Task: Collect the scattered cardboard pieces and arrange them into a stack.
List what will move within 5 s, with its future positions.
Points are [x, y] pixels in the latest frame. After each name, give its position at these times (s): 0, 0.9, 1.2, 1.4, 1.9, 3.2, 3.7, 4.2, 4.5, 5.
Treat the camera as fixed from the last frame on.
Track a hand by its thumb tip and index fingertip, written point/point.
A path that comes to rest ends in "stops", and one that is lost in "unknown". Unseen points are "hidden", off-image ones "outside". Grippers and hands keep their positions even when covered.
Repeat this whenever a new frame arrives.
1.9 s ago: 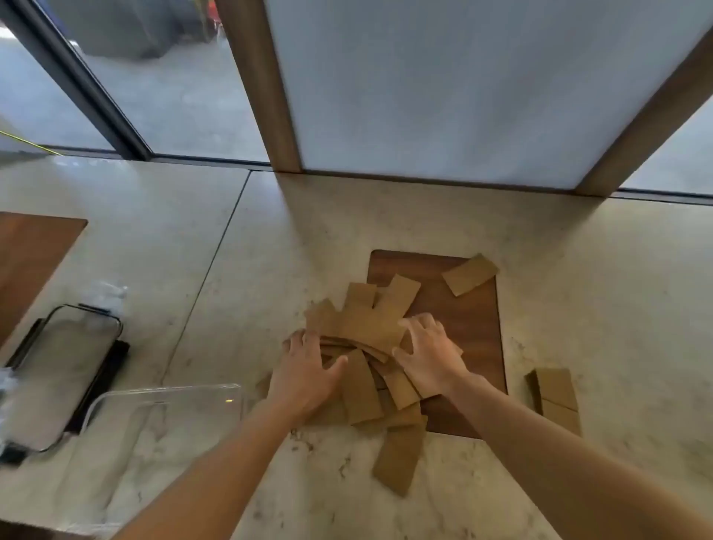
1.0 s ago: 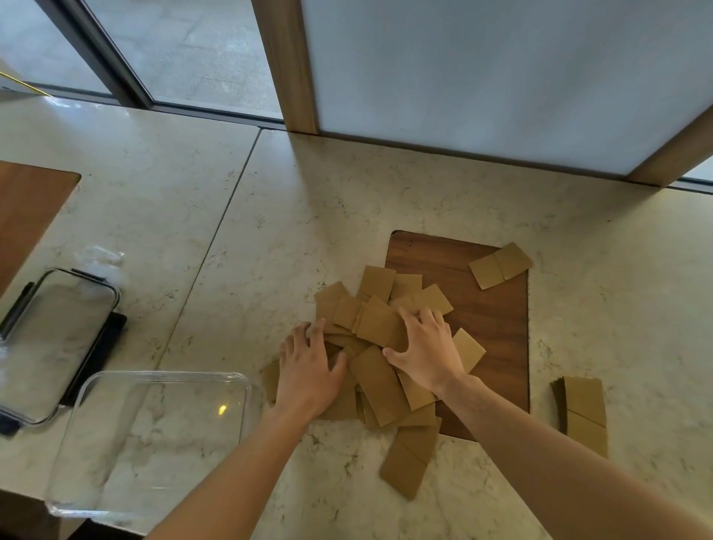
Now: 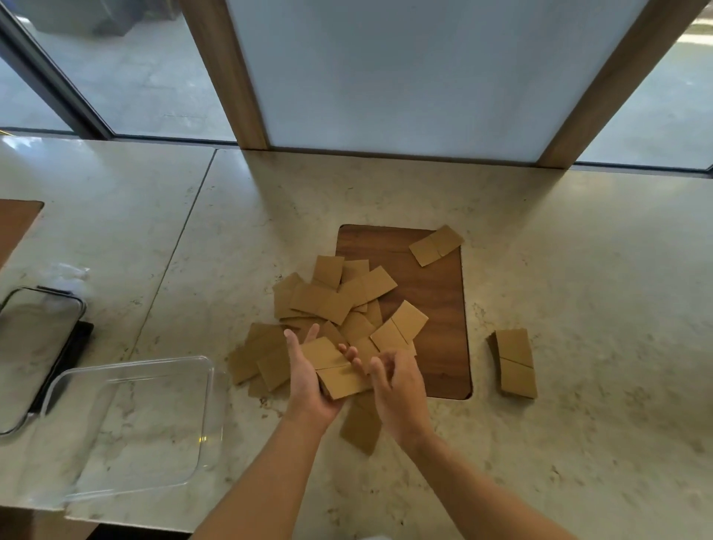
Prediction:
stack of brown cardboard sleeves: [335, 369] [328, 372] [331, 386] [320, 395] [326, 387] [334, 422] [293, 425] [309, 430] [305, 427] [325, 432]
brown cardboard sleeve: [362, 425] [362, 425] [362, 425] [362, 425] [362, 425] [362, 425] [366, 411] [365, 418] [367, 420] [364, 409]
left hand: [296, 326]/[326, 326] [318, 323]/[339, 335] [333, 357]/[340, 344] [319, 349]/[333, 348] [299, 340]/[335, 348] [333, 357]/[365, 368] [295, 384]/[305, 379] [325, 385]/[328, 389] [286, 371]/[323, 385] [319, 372]/[339, 390]
right hand: [373, 356]/[374, 360] [398, 337]/[398, 339] [363, 367]/[365, 397] [386, 349]/[388, 385] [372, 366]/[384, 368] [338, 387]/[355, 370] [351, 415]/[399, 386] [363, 403]/[404, 381] [375, 412]/[391, 385] [349, 419]/[387, 387]

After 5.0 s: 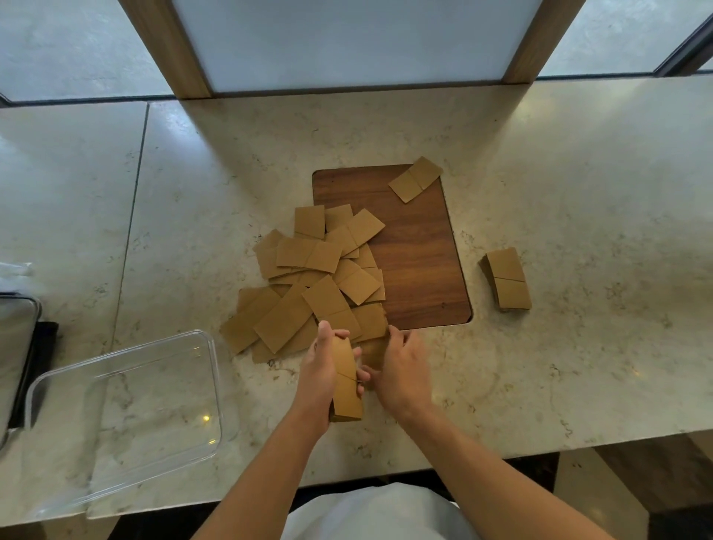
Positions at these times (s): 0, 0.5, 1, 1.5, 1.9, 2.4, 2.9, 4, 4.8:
stack of brown cardboard sleeves: [344, 379] [362, 371] [284, 377] [314, 349] [300, 331] [320, 298] [282, 293] [344, 259] [338, 255]
brown cardboard sleeve: [374, 352] [404, 350] hidden hidden hidden hidden hidden hidden hidden
left hand: [327, 323]/[348, 338] [347, 318]/[373, 327] [261, 329]/[278, 326] [313, 323]/[308, 308] [278, 291]/[293, 291] [324, 283]/[317, 258] [255, 255]/[275, 259] [340, 214]/[348, 229] [323, 215]/[334, 223]
right hand: [362, 363]/[392, 327] [398, 339]/[401, 335] [325, 325]/[355, 308] [321, 342]/[329, 349] [342, 280]/[361, 267] [331, 275]/[334, 281] [329, 238]/[335, 242] [386, 215]/[382, 214] [388, 221]/[397, 218]

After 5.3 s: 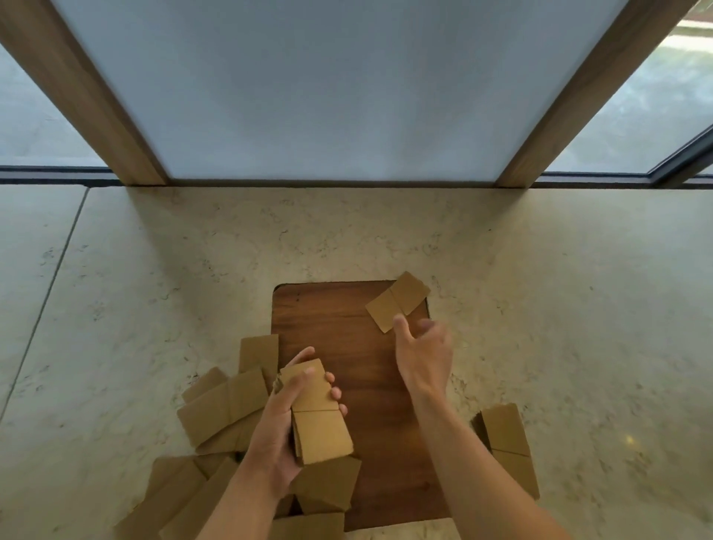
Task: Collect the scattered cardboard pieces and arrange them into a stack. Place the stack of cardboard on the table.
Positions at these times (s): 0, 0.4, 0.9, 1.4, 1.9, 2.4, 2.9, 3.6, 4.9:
stack of brown cardboard sleeves: [315, 412] [324, 387] [306, 409] [295, 434] [279, 497] [356, 510] [492, 504] [524, 439] [515, 450]
brown cardboard sleeve: [398, 302] [410, 305] [410, 305] [332, 404] hidden hidden hidden hidden hidden
left hand: [322, 373]/[321, 350] [306, 335]/[331, 336] [277, 359]/[311, 350] [285, 385]/[314, 368] [267, 433]/[281, 400] [364, 480]/[363, 438] [521, 504]/[498, 424] [522, 447]/[513, 455] [259, 497]/[283, 502]
right hand: [397, 314]/[413, 325] [401, 305]/[433, 303] [399, 305]/[442, 306] [343, 390]/[341, 368] [309, 479]/[328, 464] [400, 508]/[386, 501] [506, 493]/[473, 486] [540, 445]/[523, 450] [311, 489]/[334, 443]

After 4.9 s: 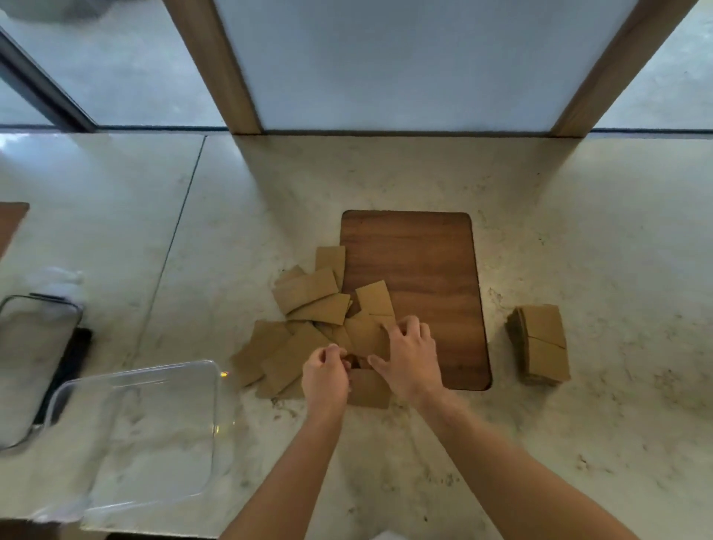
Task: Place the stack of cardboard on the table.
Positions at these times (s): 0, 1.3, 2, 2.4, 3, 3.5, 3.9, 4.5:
stack of brown cardboard sleeves: hidden [317, 370] [317, 337] [281, 344] [278, 345] [287, 344] [278, 355] [292, 332]
left hand: [330, 348]/[347, 355] [307, 328]/[333, 339] [298, 292]/[330, 307] [275, 330]/[283, 313] [244, 307]/[290, 309] [280, 321]/[299, 317] [269, 329]/[269, 316] [281, 310]/[284, 300]
right hand: [367, 351]/[386, 326] [378, 305]/[400, 302] [335, 285]/[337, 273] [299, 297]/[306, 267] [305, 310]/[297, 320] [292, 337]/[306, 335] [322, 309]/[342, 282] [319, 303]/[318, 302]

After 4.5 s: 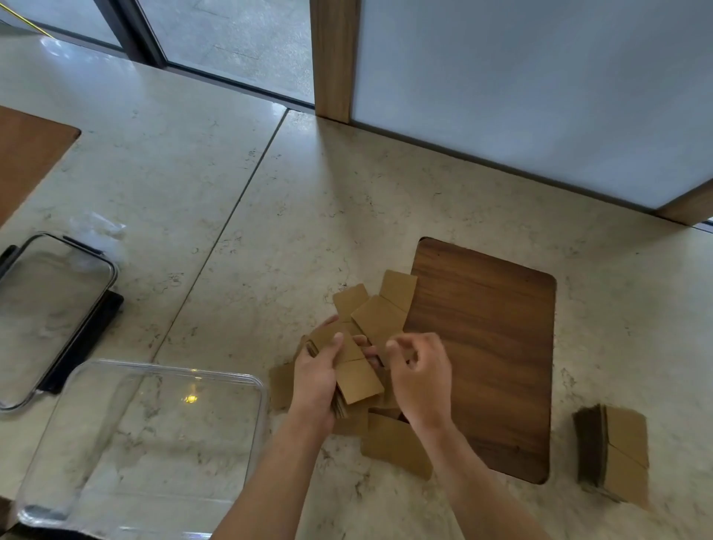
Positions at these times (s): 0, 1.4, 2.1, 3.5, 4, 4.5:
stack of brown cardboard sleeves: [349, 364] [335, 335] [358, 388] [383, 440] [345, 473] [376, 462]
brown cardboard sleeve: [397, 444] [397, 444] [397, 444] hidden [388, 444] [427, 443]
left hand: [343, 336]/[346, 323] [334, 307]/[328, 295] [367, 359]/[359, 337] [398, 421]/[394, 384] [359, 423]/[354, 405] [366, 402]/[386, 399]
right hand: [387, 341]/[386, 339] [351, 309]/[339, 322] [374, 364]/[377, 368] [395, 428]/[406, 429] [389, 457]/[405, 428] [441, 443]/[433, 439]

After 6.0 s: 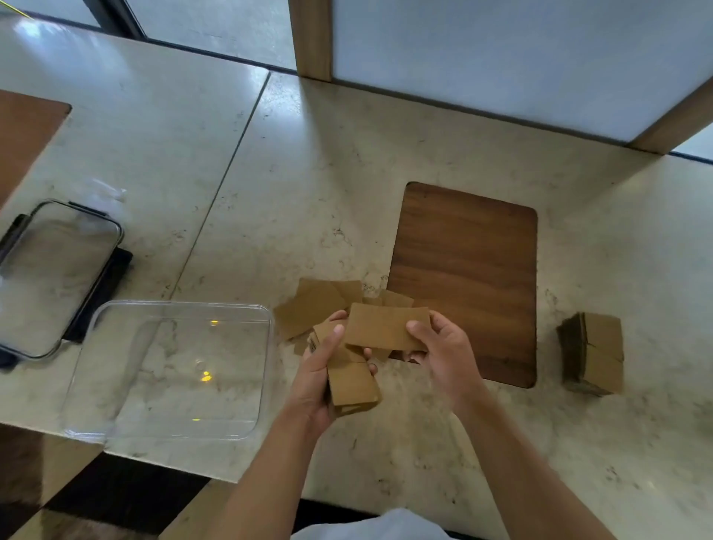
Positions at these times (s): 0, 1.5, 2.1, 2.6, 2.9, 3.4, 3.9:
stack of brown cardboard sleeves: [349, 373] [317, 397] [352, 364] [362, 386] [376, 376] [323, 384] [334, 375]
left hand: [352, 329]/[353, 315] [300, 351]/[319, 350] [338, 315]/[359, 315] [376, 326]/[395, 331] [385, 355]/[395, 335] [310, 339]/[326, 334] [336, 349]/[333, 327]
right hand: [406, 324]/[401, 314] [324, 316]/[313, 296] [397, 328]/[403, 325] [399, 359]/[402, 373] [389, 360]/[377, 384] [363, 326]/[367, 296] [382, 309]/[391, 305]

